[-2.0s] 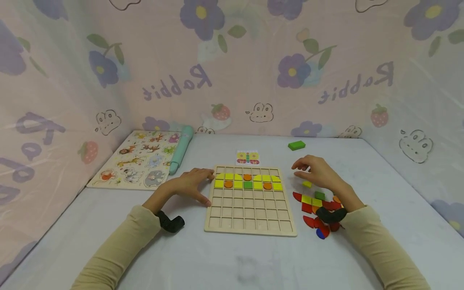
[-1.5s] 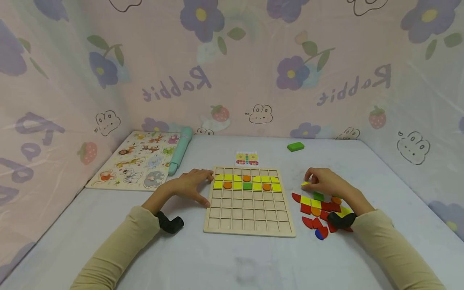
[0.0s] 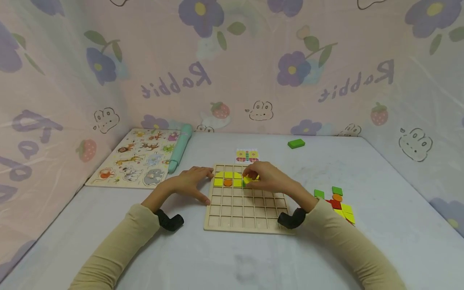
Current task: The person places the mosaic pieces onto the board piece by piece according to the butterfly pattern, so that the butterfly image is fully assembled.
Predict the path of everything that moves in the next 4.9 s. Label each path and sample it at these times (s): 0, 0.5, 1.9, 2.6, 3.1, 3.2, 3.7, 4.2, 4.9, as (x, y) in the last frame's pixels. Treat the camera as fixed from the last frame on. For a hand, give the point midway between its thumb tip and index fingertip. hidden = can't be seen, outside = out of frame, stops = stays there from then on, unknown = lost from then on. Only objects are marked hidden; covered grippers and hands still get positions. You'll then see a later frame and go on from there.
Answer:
yellow quarter-circle tile: (247, 180) (221, 186) (218, 189) stops
yellow square tile: (306, 198) (306, 198) (306, 198) (306, 198) (306, 198) (306, 197) (306, 191) (306, 189) (247, 179)
right hand: (247, 182) (221, 189) (217, 192) (254, 180) (304, 192) (307, 195) (309, 193) (308, 190) (247, 180)

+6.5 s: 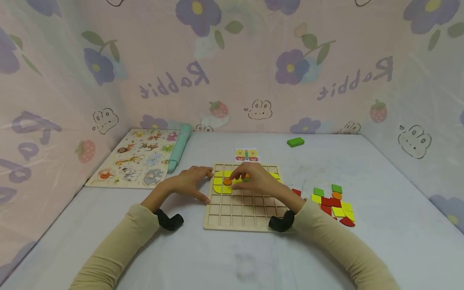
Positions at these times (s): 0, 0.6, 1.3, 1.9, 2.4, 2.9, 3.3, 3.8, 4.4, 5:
yellow square tile: (316, 199) (316, 199) (315, 198) (309, 189) (254, 181) (238, 188) stops
right hand: (234, 185) (302, 189) (318, 199) (310, 192) (255, 184) (239, 190) (238, 192) (237, 192) (278, 178) (319, 189)

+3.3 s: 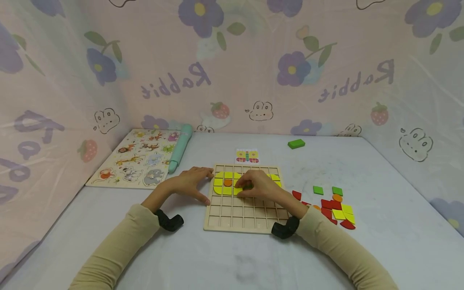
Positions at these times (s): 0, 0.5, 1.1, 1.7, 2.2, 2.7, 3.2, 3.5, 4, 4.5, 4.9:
green square tile: (318, 190) (318, 190) (318, 190) (318, 189) (310, 187) (262, 179) (248, 190) stops
right hand: (238, 193) (238, 193) (278, 180) (319, 191) (312, 189) (265, 182) (249, 192) (249, 193) (249, 193) (282, 182) (334, 195)

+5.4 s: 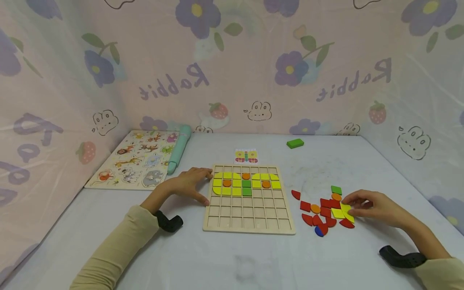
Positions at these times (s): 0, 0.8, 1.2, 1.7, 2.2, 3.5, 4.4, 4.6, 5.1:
yellow square tile: (346, 208) (348, 196) (297, 183) (260, 189) (257, 191) stops
yellow square tile: (338, 213) (338, 213) (338, 213) (338, 213) (338, 213) (338, 213) (338, 209) (337, 206) (298, 188)
right hand: (350, 208) (351, 200) (300, 186) (262, 192) (260, 193) (332, 199) (342, 213) (339, 210) (300, 190)

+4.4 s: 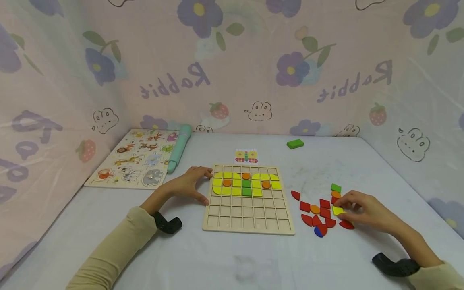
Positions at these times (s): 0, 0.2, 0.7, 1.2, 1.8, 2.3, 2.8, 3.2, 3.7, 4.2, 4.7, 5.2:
yellow square tile: (338, 210) (336, 207) (299, 188) (269, 187) (266, 192) stops
yellow quarter-circle tile: (349, 217) (349, 217) (349, 217) (349, 217) (349, 217) (349, 217) (349, 217) (349, 218) (348, 214) (349, 211) (328, 199) (279, 192)
right hand: (341, 214) (339, 211) (300, 191) (270, 190) (267, 193) (269, 193) (312, 190) (349, 213) (350, 217) (354, 214) (333, 202) (283, 194)

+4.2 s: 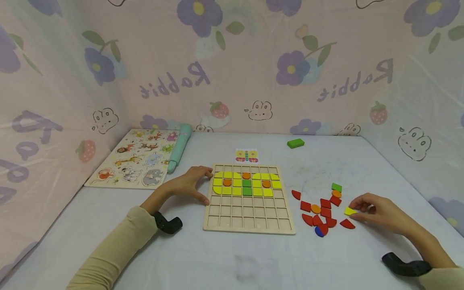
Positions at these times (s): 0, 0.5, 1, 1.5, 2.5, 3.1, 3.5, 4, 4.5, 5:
yellow quarter-circle tile: (349, 211) (329, 199) (280, 192) stops
red quarter-circle tile: (297, 195) (297, 195) (297, 195) (297, 195) (297, 195) (297, 195) (297, 195) (297, 195) (292, 188) (238, 188)
right hand: (355, 214) (333, 202) (284, 194) (280, 195) (280, 193) (281, 191) (301, 192) (299, 197) (294, 192) (240, 191)

